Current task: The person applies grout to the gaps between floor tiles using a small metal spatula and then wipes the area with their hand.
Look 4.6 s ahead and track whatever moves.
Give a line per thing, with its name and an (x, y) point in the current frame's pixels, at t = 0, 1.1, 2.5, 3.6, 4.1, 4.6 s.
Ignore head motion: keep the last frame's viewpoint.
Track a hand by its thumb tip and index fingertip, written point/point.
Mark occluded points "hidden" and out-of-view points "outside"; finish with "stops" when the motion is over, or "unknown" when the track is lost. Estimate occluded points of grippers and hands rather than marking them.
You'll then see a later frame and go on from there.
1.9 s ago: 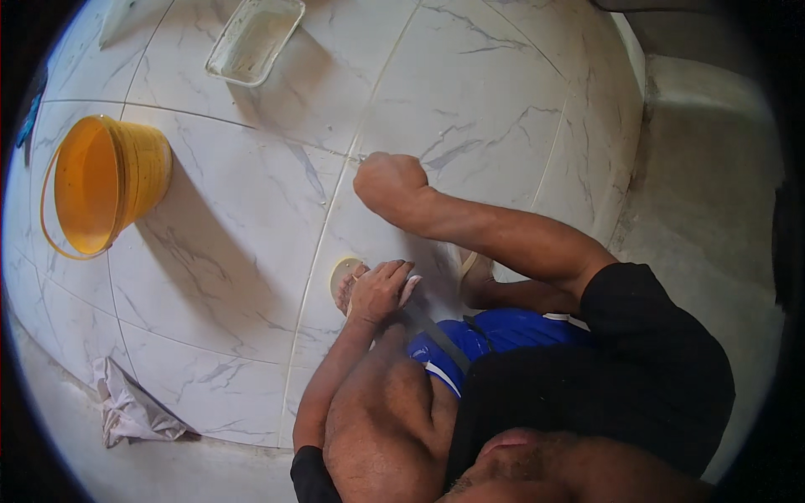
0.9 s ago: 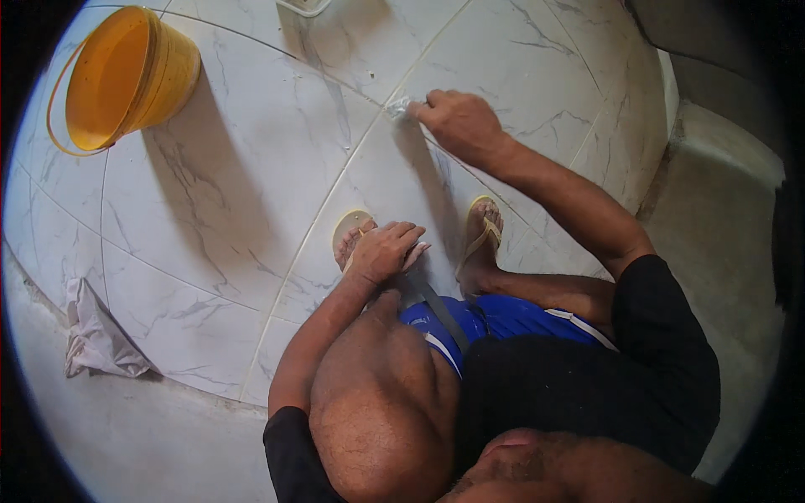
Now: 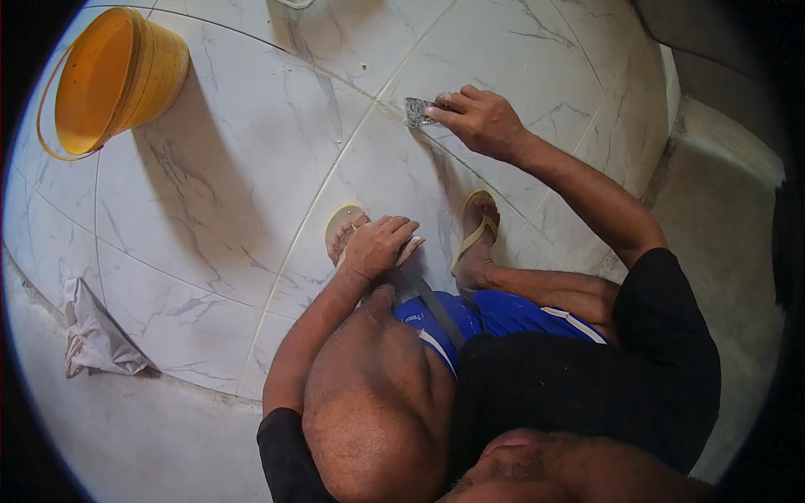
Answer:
small metal spatula: (420, 113) (433, 133) (414, 111) (388, 111) (430, 126) (395, 110)
right hand: (449, 121)/(432, 111) (452, 145)/(443, 133) (435, 134)/(428, 109) (423, 121)/(402, 108) (461, 132)/(445, 122) (424, 119)/(404, 107)

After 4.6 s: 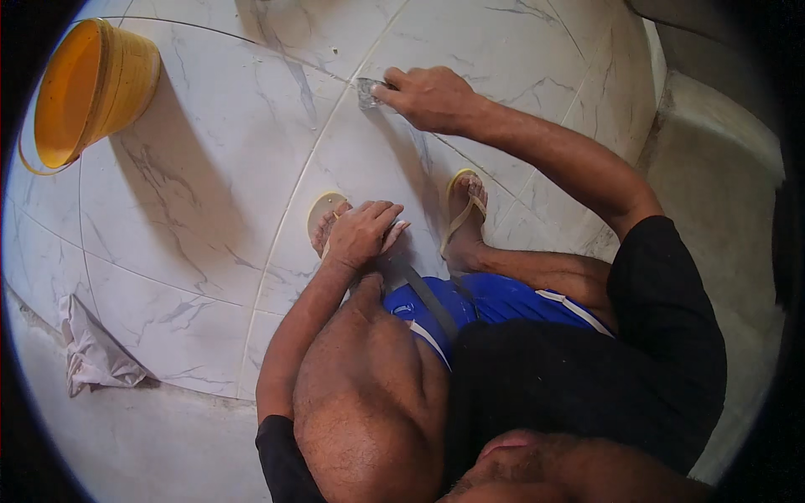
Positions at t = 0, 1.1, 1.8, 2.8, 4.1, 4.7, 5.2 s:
small metal spatula: (370, 93) (370, 112) (368, 95) (420, 115) (405, 102) (397, 89) (413, 126)
right hand: (401, 100)/(380, 89) (399, 109)/(382, 105) (395, 97)/(380, 91) (445, 120)/(431, 113) (419, 122)/(421, 112) (412, 112)/(410, 94) (438, 144)/(424, 124)

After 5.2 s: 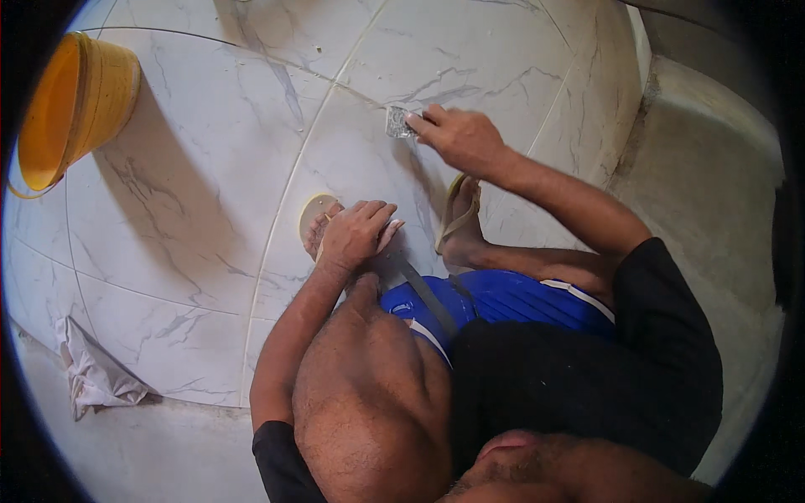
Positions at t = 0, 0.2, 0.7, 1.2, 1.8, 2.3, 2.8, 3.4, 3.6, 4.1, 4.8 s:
small metal spatula: (401, 122) (392, 119) (399, 99) (419, 107) (407, 105) (395, 101) (398, 98) (442, 146) (438, 134) (443, 113) (454, 149)
right hand: (427, 139)/(412, 120) (424, 113)/(400, 111) (435, 92)/(409, 94) (450, 99)/(425, 102) (432, 96)/(416, 100) (423, 91)/(402, 91) (413, 115)/(411, 102) (470, 145)/(454, 137) (466, 129)/(444, 126) (472, 111)/(450, 106) (469, 177)/(465, 160)

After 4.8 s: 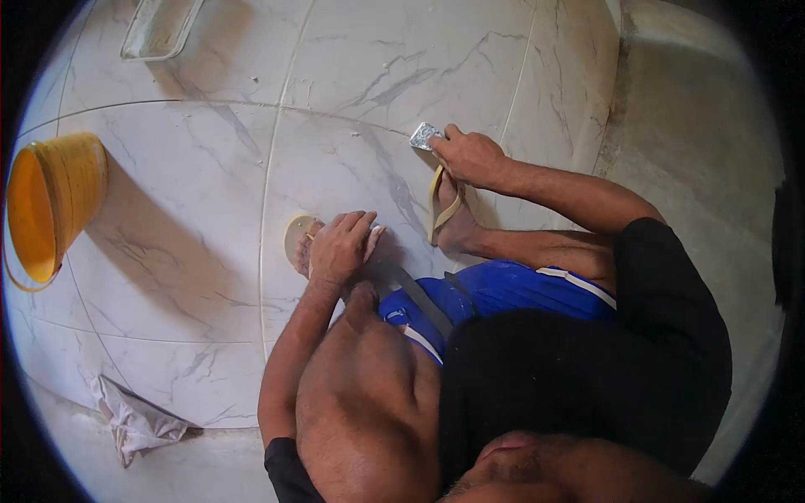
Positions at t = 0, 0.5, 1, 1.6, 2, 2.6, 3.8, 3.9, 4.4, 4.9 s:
small metal spatula: (426, 137) (420, 123) (418, 123) (400, 124) (379, 123) (397, 121) (408, 108) (411, 132) (422, 136) (409, 113)
left hand: (379, 229)/(372, 214) (408, 243)/(401, 230) (404, 239)/(400, 225) (398, 229)/(394, 217) stops
right hand: (448, 162)/(440, 145) (444, 120)/(427, 117) (443, 129)/(427, 127) (422, 117)/(411, 118) (399, 117)/(393, 118) (421, 119)/(409, 114) (430, 111)/(424, 110) (432, 127)/(425, 126) (443, 130)/(432, 132) (428, 129)/(417, 117)

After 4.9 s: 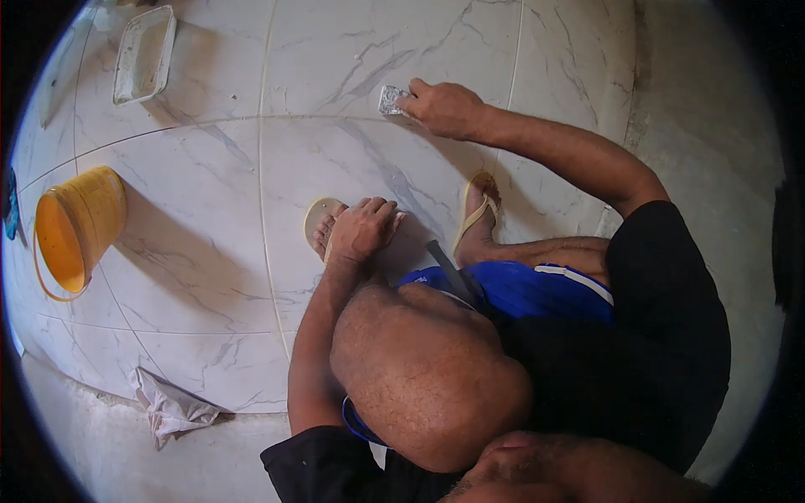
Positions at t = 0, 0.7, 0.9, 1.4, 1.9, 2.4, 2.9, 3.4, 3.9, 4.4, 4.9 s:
small metal spatula: (394, 101) (417, 112) (411, 107) (365, 49) (417, 103) (412, 128) (409, 117) (428, 108) (410, 97) (482, 134) (428, 127)
right hand: (416, 114)/(404, 103) (440, 103)/(420, 107) (435, 100)/(418, 105) (376, 59)/(378, 54) (436, 107)/(440, 107) (432, 124)/(424, 122) (428, 108)/(414, 110) (449, 103)/(435, 107) (426, 112)/(425, 100) (494, 146)/(494, 139) (448, 120)/(434, 121)

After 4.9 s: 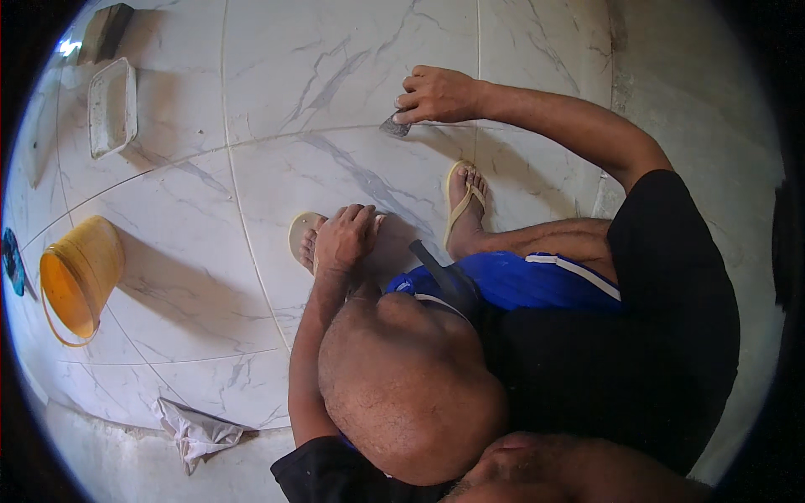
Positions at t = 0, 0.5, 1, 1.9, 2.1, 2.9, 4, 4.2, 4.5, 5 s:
small metal spatula: (396, 124) (393, 127) (397, 122) (420, 120) (425, 108) (402, 104) (444, 160) (433, 155) (419, 146) (434, 154)
right hand: (416, 114)/(402, 117) (415, 118)/(404, 119) (414, 117)/(406, 116) (437, 118)/(439, 117) (443, 105)/(441, 105) (429, 113)/(426, 108) (468, 168)/(453, 153) (456, 159)/(443, 144) (438, 140)/(430, 136) (443, 144)/(452, 156)

